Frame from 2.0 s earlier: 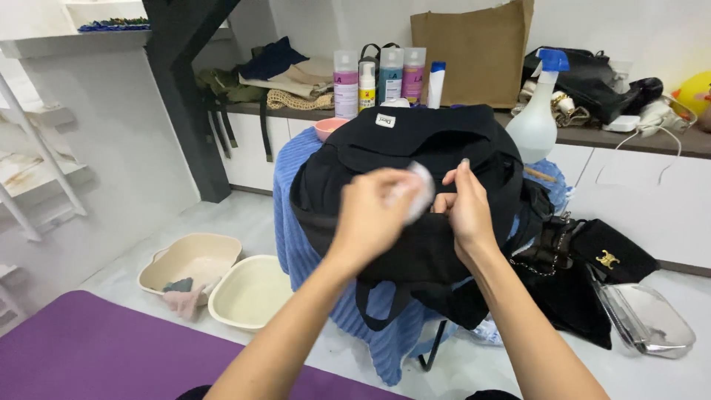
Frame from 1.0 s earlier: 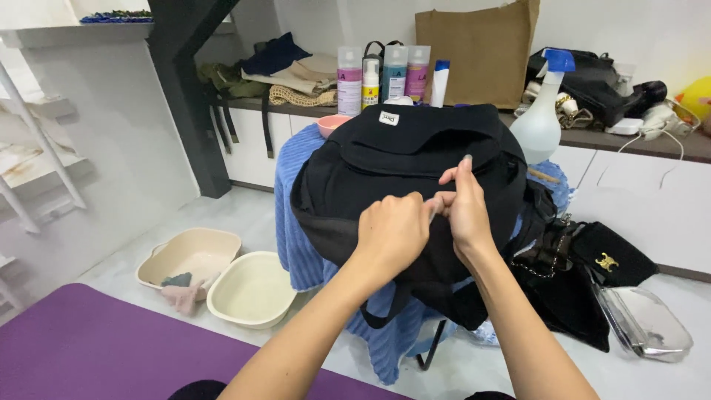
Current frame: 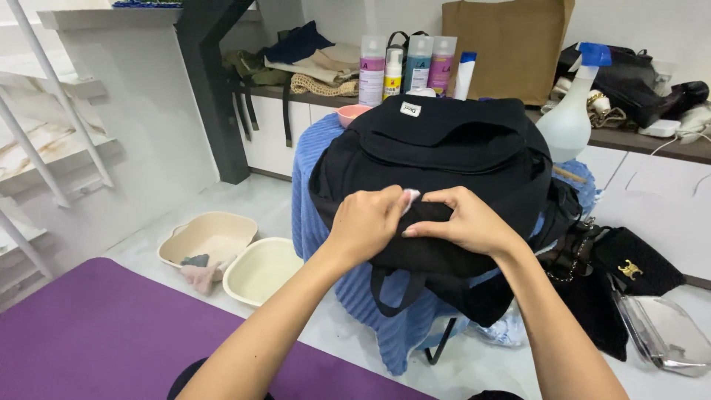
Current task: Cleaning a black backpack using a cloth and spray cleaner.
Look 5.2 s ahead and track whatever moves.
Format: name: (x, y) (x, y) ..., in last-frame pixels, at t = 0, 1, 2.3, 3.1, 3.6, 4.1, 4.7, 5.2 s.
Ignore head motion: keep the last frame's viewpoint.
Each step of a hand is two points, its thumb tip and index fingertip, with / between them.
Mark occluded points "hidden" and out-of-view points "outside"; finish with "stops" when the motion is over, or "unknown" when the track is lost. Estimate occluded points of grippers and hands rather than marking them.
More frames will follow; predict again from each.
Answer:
small white cloth: (410, 199) (395, 214) (398, 191) (382, 195) (371, 209) (302, 170) (347, 204) (357, 207)
left hand: (410, 199)/(393, 215) (395, 221)/(387, 218) (408, 186)/(417, 156) (390, 198)/(374, 215) (378, 212)/(367, 216) (284, 162)/(323, 171) (346, 198)/(342, 198) (348, 212)/(351, 205)
right hand: (408, 234)/(420, 229) (419, 230)/(427, 230) (412, 224)/(421, 222) (413, 223)/(422, 224) (416, 221)/(426, 225) (410, 218)/(400, 215) stops

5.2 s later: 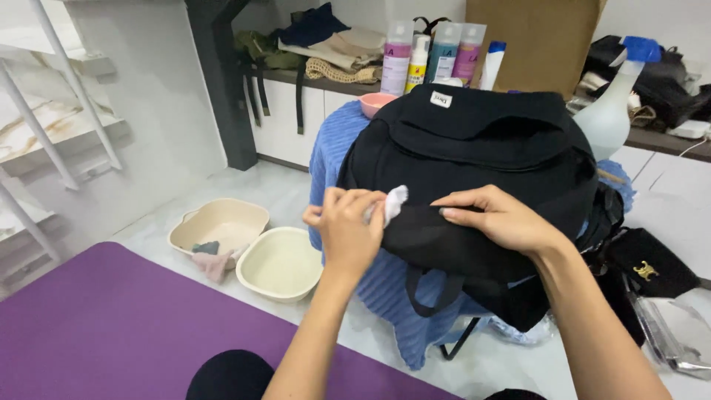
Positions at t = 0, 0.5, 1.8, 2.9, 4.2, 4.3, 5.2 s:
small white cloth: (392, 203) (390, 210) (316, 186) (327, 158) (400, 209) (395, 206) (393, 203)
left hand: (382, 208)/(386, 201) (383, 210)/(384, 207) (311, 178)/(313, 179) (325, 146)/(322, 144) (406, 215)/(406, 211) (394, 215)/(397, 209) (401, 205)/(397, 207)
right hand: (451, 217)/(435, 216) (451, 216)/(433, 213) (459, 212)/(440, 209) (398, 216)/(412, 229) (404, 235)/(410, 227) (406, 231)/(409, 226) (407, 222)/(401, 218)

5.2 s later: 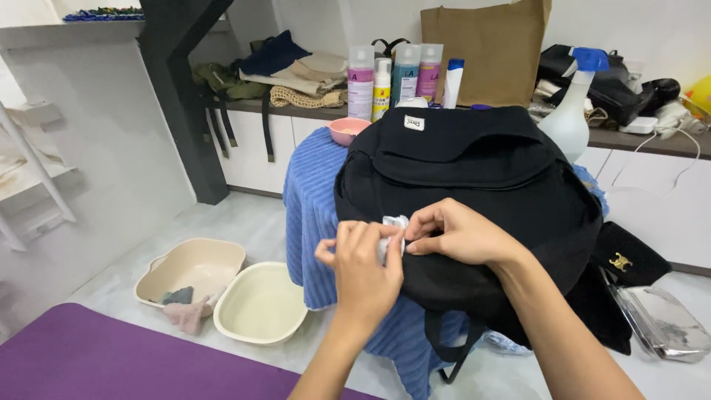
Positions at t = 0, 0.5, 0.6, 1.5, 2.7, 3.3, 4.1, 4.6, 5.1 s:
small white cloth: (392, 236) (379, 229) (370, 221) (398, 239) (403, 242) (400, 246) (361, 216) (351, 178) (363, 177)
black backpack: (469, 213) (465, 208) (466, 210) (466, 203) (456, 198) (463, 205) (464, 207) (450, 197) (443, 191)
left hand: (400, 236)/(397, 239) (378, 229)/(379, 227) (370, 220)/(368, 219) (407, 249)/(407, 249) (409, 248)/(407, 247) (407, 253)/(406, 251) (369, 217)/(373, 205) (353, 181)/(351, 181) (361, 181)/(359, 180)
right hand: (407, 252)/(401, 248) (412, 248)/(401, 247) (411, 247)/(402, 247) (418, 241)/(390, 215) (412, 238)/(407, 223) (413, 241)/(415, 227) (384, 229)/(400, 231) (392, 232)/(411, 229) (387, 231)/(407, 225)

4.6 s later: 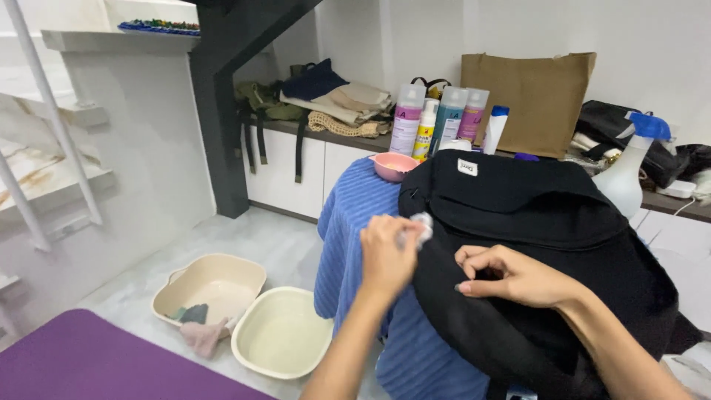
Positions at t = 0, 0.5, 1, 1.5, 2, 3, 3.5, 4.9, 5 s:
small white cloth: (418, 229) (430, 229) (423, 221) (476, 296) (452, 276) (466, 289) (476, 328) (535, 309) (585, 336)
black backpack: (531, 267) (526, 260) (530, 267) (536, 275) (541, 275) (545, 272) (549, 275) (551, 274) (544, 271)
left hand: (419, 232)/(417, 232) (427, 233)/(425, 231) (423, 226)/(422, 224) (474, 296)/(467, 297) (441, 274)/(439, 284) (479, 294)/(461, 302) (492, 327)/(472, 344) (529, 324)/(538, 331) (590, 357)/(589, 353)
right hand: (461, 293)/(483, 294) (458, 292)/(483, 290) (458, 271)/(481, 281) (455, 249)/(466, 262) (455, 248)/(464, 260) (456, 252)/(463, 263) (456, 256)/(463, 268) (487, 275)/(496, 291) (489, 271)/(497, 290)

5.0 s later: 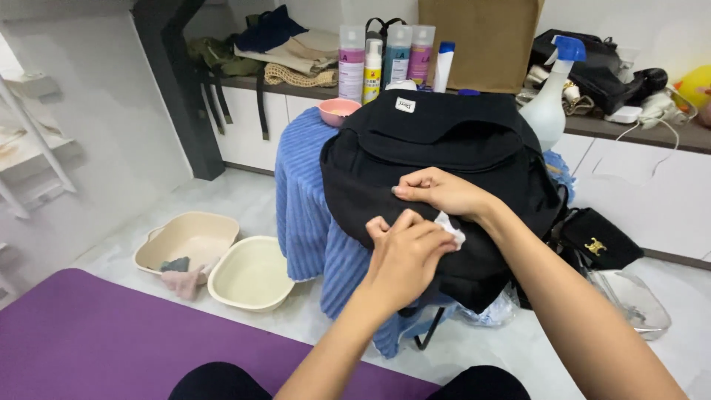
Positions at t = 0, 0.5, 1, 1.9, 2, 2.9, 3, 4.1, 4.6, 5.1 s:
small white cloth: (450, 230) (436, 222) (433, 224) (423, 219) (383, 202) (420, 216) (395, 203) (458, 223) (443, 218) (444, 222)
left hand: (451, 245)/(452, 243) (439, 224)/(439, 227) (430, 230)/(430, 230) (413, 231)/(414, 227) (377, 210)/(373, 209) (415, 220)/(411, 221) (394, 206)/(389, 206) (452, 227)/(452, 227) (436, 222)/(436, 226) (436, 224)/(431, 227)
right hand: (397, 191)/(403, 207) (396, 190)/(403, 204) (400, 191)/(407, 205) (400, 190)/(406, 204) (401, 191)/(407, 204) (434, 189)/(444, 210) (434, 206)/(448, 217) (431, 191)/(434, 205) stops

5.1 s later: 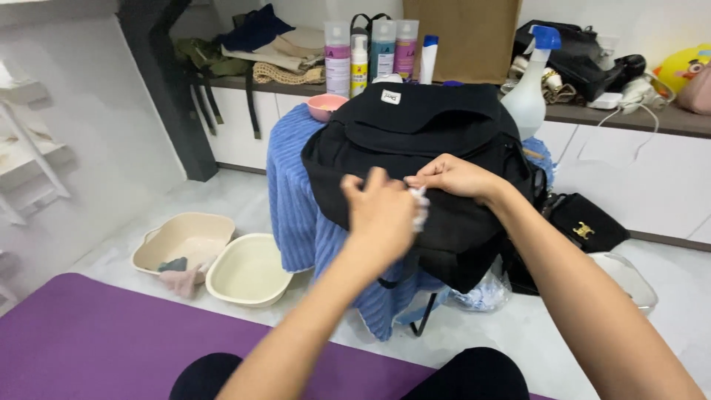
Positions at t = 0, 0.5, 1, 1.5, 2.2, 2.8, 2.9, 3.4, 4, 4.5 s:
small white cloth: (419, 208) (419, 223) (438, 221) (374, 216) (410, 207) (441, 216) (449, 212) (444, 210) (410, 211) (417, 209)
left hand: (411, 210)/(407, 212) (413, 231)/(407, 229) (438, 229)/(433, 225) (370, 219)/(369, 212) (406, 228)/(404, 223) (446, 225)/(442, 230) (458, 226)/(453, 228) (450, 220)/(451, 221) (409, 212)/(410, 214) (419, 214)/(420, 213)
right hand: (412, 180)/(414, 191) (407, 176)/(416, 189) (404, 180)/(403, 192) (429, 195)/(434, 199) (420, 182)/(410, 185) (421, 183)/(413, 187) (419, 182)/(413, 187) (419, 181)/(411, 184) (421, 184)/(414, 185) (415, 186)/(409, 191)

